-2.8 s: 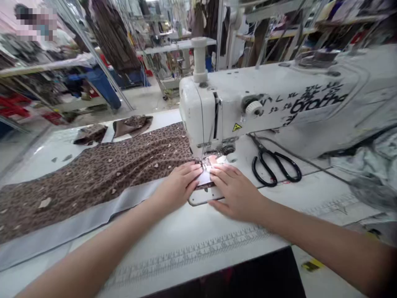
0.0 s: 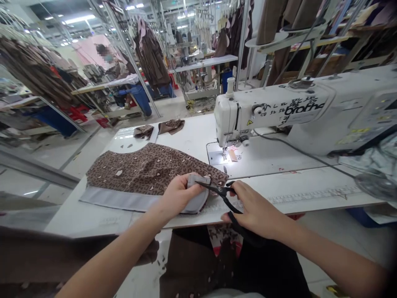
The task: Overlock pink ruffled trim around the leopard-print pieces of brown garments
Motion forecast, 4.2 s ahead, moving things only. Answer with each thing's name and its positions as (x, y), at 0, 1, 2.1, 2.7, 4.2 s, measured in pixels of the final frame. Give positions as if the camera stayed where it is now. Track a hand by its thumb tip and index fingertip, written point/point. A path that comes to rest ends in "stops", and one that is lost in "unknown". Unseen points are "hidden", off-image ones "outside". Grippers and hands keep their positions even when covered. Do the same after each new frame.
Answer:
leopard-print panel with sewn grey facing: (149, 175) (147, 184) (154, 187) (172, 214) (179, 291)
black scissors: (227, 197) (245, 214) (298, 159) stops
left hand: (206, 185)/(202, 188) (216, 209)/(214, 205) (215, 209)/(225, 206) (250, 261)/(253, 258) (188, 233)/(196, 233)
right hand: (225, 214)/(234, 202) (238, 224)/(256, 222) (225, 213)/(226, 209) (243, 256)/(238, 233) (207, 273)/(202, 269)

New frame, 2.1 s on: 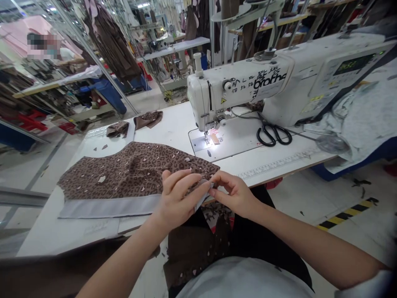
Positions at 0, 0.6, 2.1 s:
leopard-print panel with sewn grey facing: (133, 180) (157, 202) (176, 269)
left hand: (201, 189)/(209, 184) (236, 225)/(238, 222) (177, 216)/(186, 215)
right hand: (211, 191)/(211, 187) (230, 223)/(225, 206) (200, 245)/(196, 244)

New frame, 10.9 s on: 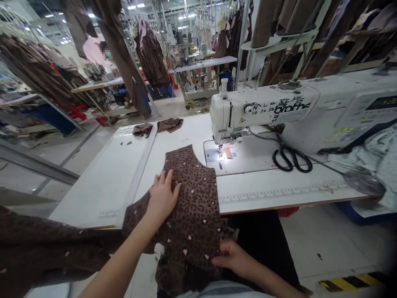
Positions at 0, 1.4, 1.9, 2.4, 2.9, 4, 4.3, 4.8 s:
leopard-print garment panel: (186, 207) (192, 190) stops
grey-backed leopard-print facing strip: hidden hidden hidden (84, 238) (263, 228) (277, 242) (284, 250) (278, 248)

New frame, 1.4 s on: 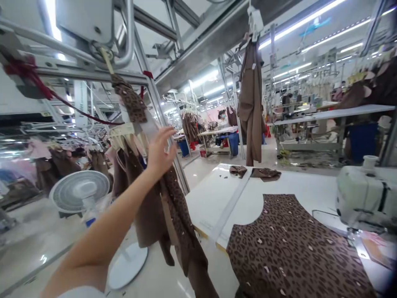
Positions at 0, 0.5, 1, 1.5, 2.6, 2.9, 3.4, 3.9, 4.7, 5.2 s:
leopard-print garment panel: (292, 252) (292, 252) (292, 252) (292, 252) (292, 252) (292, 252) (292, 252) (292, 252) (283, 264) (283, 261)
grey-backed leopard-print facing strip: (133, 103) (136, 106) (214, 226) outside hidden hidden hidden outside outside outside
left hand: (175, 143)/(176, 132) (126, 77)/(120, 68) outside outside outside outside unknown

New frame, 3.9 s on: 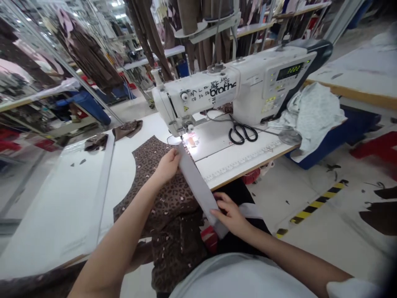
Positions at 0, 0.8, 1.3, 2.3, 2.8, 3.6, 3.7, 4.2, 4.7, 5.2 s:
leopard-print garment panel: (164, 199) (162, 201) (160, 200) (162, 193) (159, 192) (153, 184) (149, 183) (153, 185) (153, 189) (155, 182)
grey-backed leopard-print facing strip: (198, 186) (195, 190) (195, 187) (194, 181) (194, 181) (195, 179) (192, 179) (194, 178) (193, 183) (189, 172)
left hand: (179, 154)/(182, 156) (179, 153)/(179, 154) (179, 153)/(179, 152) (184, 156)/(185, 147) (184, 157)/(185, 149) (187, 178)/(188, 164) (187, 178)/(188, 164) (190, 182)/(195, 173) (191, 188)/(193, 173) (183, 163)/(185, 151)
right hand: (211, 211)/(213, 214) (208, 224)/(214, 232) (206, 222)/(209, 227) (203, 209)/(202, 214) (205, 212)/(205, 218) (213, 212)/(213, 215) (213, 212)/(214, 215) (214, 212)/(206, 211) (209, 211)/(203, 212) (196, 173)/(193, 180)

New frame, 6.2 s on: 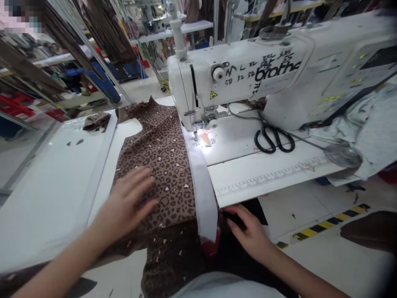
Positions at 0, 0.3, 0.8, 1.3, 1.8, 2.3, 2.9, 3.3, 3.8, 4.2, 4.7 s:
leopard-print garment panel: (156, 174) (153, 182) (155, 187) (156, 188) (156, 184) (156, 185) (156, 186) (156, 192) (152, 186) (150, 171) (150, 157)
grey-backed leopard-print facing strip: (203, 186) (204, 182) (206, 190) (209, 195) (209, 192) (209, 192) (210, 192) (209, 192) (207, 197) (202, 181) (197, 158)
left hand: (154, 201)/(160, 180) (205, 238)/(220, 228) (211, 259)/(223, 250) (222, 272)/(232, 266) (224, 275)/(235, 269) (223, 274)/(234, 267) (227, 274)/(235, 269) (226, 273)/(237, 270) (201, 204)/(208, 186) (195, 183)/(201, 167) (195, 177)/(201, 166)
right hand: (229, 221)/(221, 211) (217, 229)/(220, 233) (229, 245)/(229, 242) (237, 272)/(241, 277) (239, 263)/(243, 276) (239, 261)/(243, 275) (241, 257)/(244, 272) (244, 273)/(235, 272) (244, 268)/(234, 277) (227, 227)/(218, 234) (212, 183)/(209, 190)

